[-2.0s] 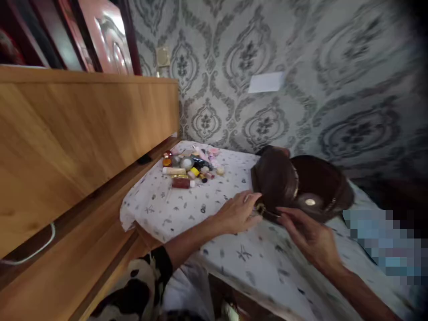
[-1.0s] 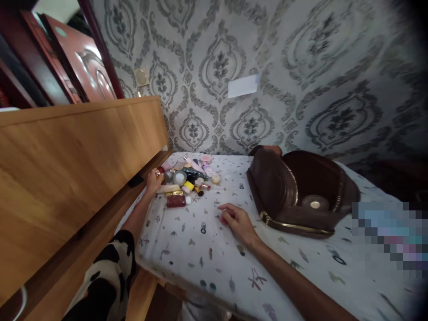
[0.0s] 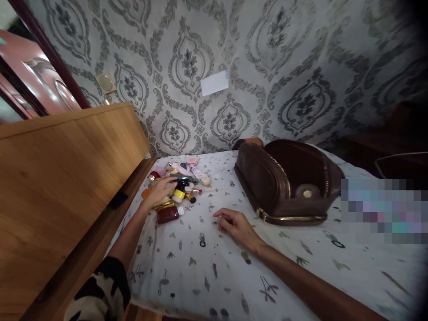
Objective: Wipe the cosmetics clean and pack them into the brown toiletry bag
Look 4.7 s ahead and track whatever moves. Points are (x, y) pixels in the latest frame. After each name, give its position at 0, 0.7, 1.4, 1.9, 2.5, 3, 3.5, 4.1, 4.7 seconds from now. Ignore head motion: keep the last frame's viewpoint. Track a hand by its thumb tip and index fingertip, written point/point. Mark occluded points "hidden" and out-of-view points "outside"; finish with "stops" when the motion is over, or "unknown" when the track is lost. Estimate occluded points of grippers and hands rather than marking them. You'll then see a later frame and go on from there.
small jar with yellow lid: (178, 195) (178, 195) (178, 195) (178, 195) (187, 199) hidden hidden (203, 202) (203, 202)
frosted jar with silver lid: (169, 193) (169, 193) (169, 193) (169, 193) hidden hidden (177, 210) (178, 203) (178, 203)
dark green tube: (185, 179) hidden hidden hidden hidden (202, 179) (199, 180) stops
black cosmetic bottle: (181, 186) (181, 186) (181, 186) (181, 186) (195, 187) (207, 195) (217, 196) (217, 199) (217, 199)
left hand: (174, 182)/(175, 178) (182, 179)/(183, 178) (182, 175)/(185, 168) unknown
right hand: (218, 220)/(213, 220) (220, 222)/(213, 221) (209, 213)/(203, 212) (208, 216)/(199, 212) (207, 214)/(201, 211) (209, 213)/(201, 211) (208, 214)/(204, 217) (207, 214)/(202, 213) (207, 214)/(202, 214)

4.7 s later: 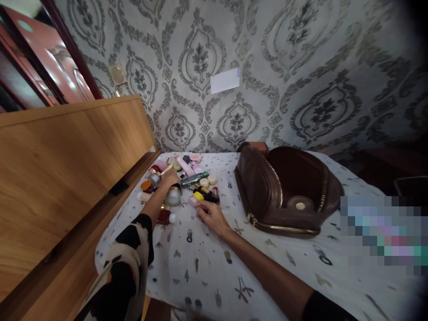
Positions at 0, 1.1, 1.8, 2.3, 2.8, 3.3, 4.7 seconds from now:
red jar with rose-gold lid: (154, 169) (154, 169) (153, 168) (170, 167) (233, 210) (233, 209) (236, 211)
white wipe: hidden (148, 177) (151, 178) (162, 192) (182, 185) (186, 185) hidden
left hand: (180, 174)/(177, 171) (154, 165)/(151, 165) (158, 168)/(151, 167) (173, 170)/(169, 165) (190, 172)/(190, 167) (195, 171)/(200, 168) (205, 190)/(207, 188)
right hand: (198, 211)/(194, 210) (198, 211)/(193, 210) (200, 211)/(194, 210) (199, 198)/(197, 198) (233, 199)/(228, 202) (235, 200)/(230, 200) (238, 201)/(233, 202)

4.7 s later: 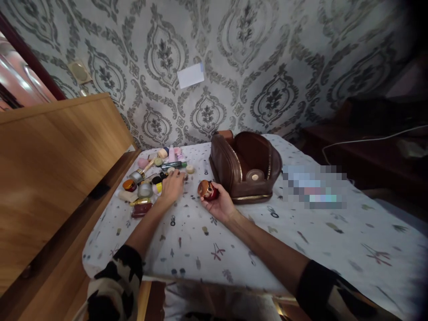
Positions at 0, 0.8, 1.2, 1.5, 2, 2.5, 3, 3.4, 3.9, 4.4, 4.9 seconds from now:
red jar with rose-gold lid: (208, 191) (203, 191) (204, 193) (204, 190) (194, 197) (192, 203) (198, 197) (203, 190) (199, 196) (204, 189) (202, 194)
white wipe: hidden (164, 194) (202, 187) (195, 191) (187, 199) (181, 199) (188, 194) (198, 191) (192, 195) (199, 190) (194, 197)
left hand: (183, 178)/(185, 176) (166, 187)/(167, 183) (200, 183)/(204, 180) (200, 189)/(198, 179) (192, 183)/(187, 190) (190, 178)/(187, 182) (186, 177)/(192, 181) (205, 191)/(203, 178) (192, 179)/(194, 190) (207, 191)/(201, 176) (194, 182)/(199, 188)
right hand: (209, 182)/(206, 184) (204, 185)/(200, 183) (202, 189)/(201, 184) (204, 183)/(202, 183) (189, 199)/(193, 182) (187, 215)/(189, 182) (196, 195)/(198, 180) (204, 185)/(200, 184) (195, 200)/(194, 186) (207, 181)/(196, 185) (197, 192)/(196, 190)

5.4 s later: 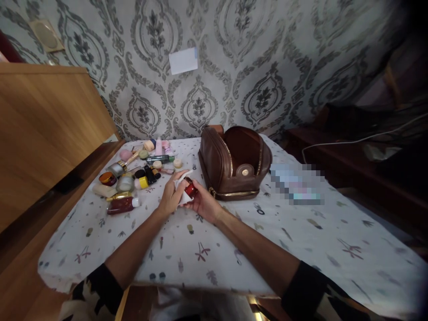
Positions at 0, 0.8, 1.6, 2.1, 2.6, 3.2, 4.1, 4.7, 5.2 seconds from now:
red jar with rose-gold lid: (191, 189) (187, 187) (178, 198) (186, 187) (179, 191) (183, 193) (193, 185) (191, 182) (192, 186)
white wipe: (184, 190) (182, 189) (172, 190) (179, 186) (171, 184) (177, 185) (184, 180) (181, 179) (184, 182)
left hand: (185, 178)/(189, 171) (178, 174)/(187, 178) (172, 169)/(175, 186) (176, 172)/(186, 176) (162, 169)/(177, 179) (175, 171)/(177, 183) (199, 195)/(189, 169) (190, 184)/(189, 172) (197, 196)/(192, 173)
right hand: (190, 178)/(182, 187) (186, 180)/(179, 191) (181, 195)/(177, 194) (192, 179)/(179, 189) (182, 192)/(180, 192) (185, 187)/(181, 190) (198, 178)/(193, 177) (196, 177)/(192, 182) (196, 177)/(190, 180)

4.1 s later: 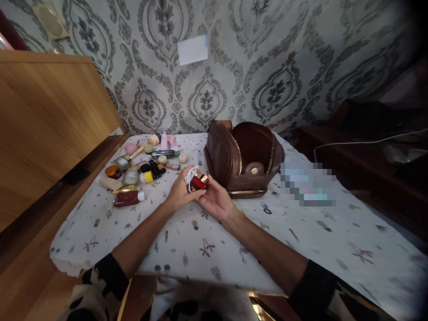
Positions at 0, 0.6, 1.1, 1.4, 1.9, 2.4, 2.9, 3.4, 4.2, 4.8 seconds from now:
red jar with rose-gold lid: (199, 181) (197, 179) (198, 183) (195, 179) (195, 181) (192, 177) (193, 181) (194, 183) (191, 181) (189, 182)
white wipe: (190, 177) (187, 175) (190, 178) (184, 176) (188, 177) (180, 176) (183, 177) (186, 175) (183, 175) (182, 174)
left hand: (205, 192)/(195, 165) (197, 181)/(196, 168) (203, 193)/(199, 170) (199, 187)/(193, 170) (197, 182)/(198, 173) (195, 184)/(192, 170) (193, 179)/(195, 172) (199, 193)/(195, 168) (194, 184)/(193, 170) (193, 184)/(192, 168)
right hand: (204, 175)/(200, 174) (203, 174)/(198, 179) (202, 174)/(196, 176) (201, 174)/(195, 179) (199, 175)/(196, 179) (198, 177)/(193, 181) (197, 179)/(197, 179) (199, 173)/(194, 182) (196, 180)/(194, 175) (194, 182)/(194, 175)

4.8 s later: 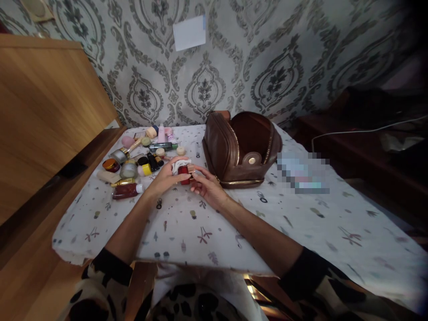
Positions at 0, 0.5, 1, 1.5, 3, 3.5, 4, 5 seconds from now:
red jar with rose-gold lid: (187, 174) (188, 171) (188, 173) (190, 174) (190, 174) (196, 172) stops
white wipe: (179, 166) (180, 168) (180, 166) (182, 168) (182, 169) (190, 170) (183, 170) (178, 178)
left hand: (191, 175)/(190, 160) (193, 181)/(193, 160) (191, 177)/(190, 159) (193, 184)/(193, 161) (192, 175)/(193, 163) (188, 170)/(200, 163) (189, 168)/(191, 167) (185, 161)/(187, 159)
right hand: (192, 173)/(192, 167) (194, 168)/(194, 173) (193, 171)/(193, 170) (195, 168)/(193, 172) (194, 168)/(195, 173) (201, 167)/(193, 174) (197, 166)/(196, 171) (188, 179)/(197, 162)

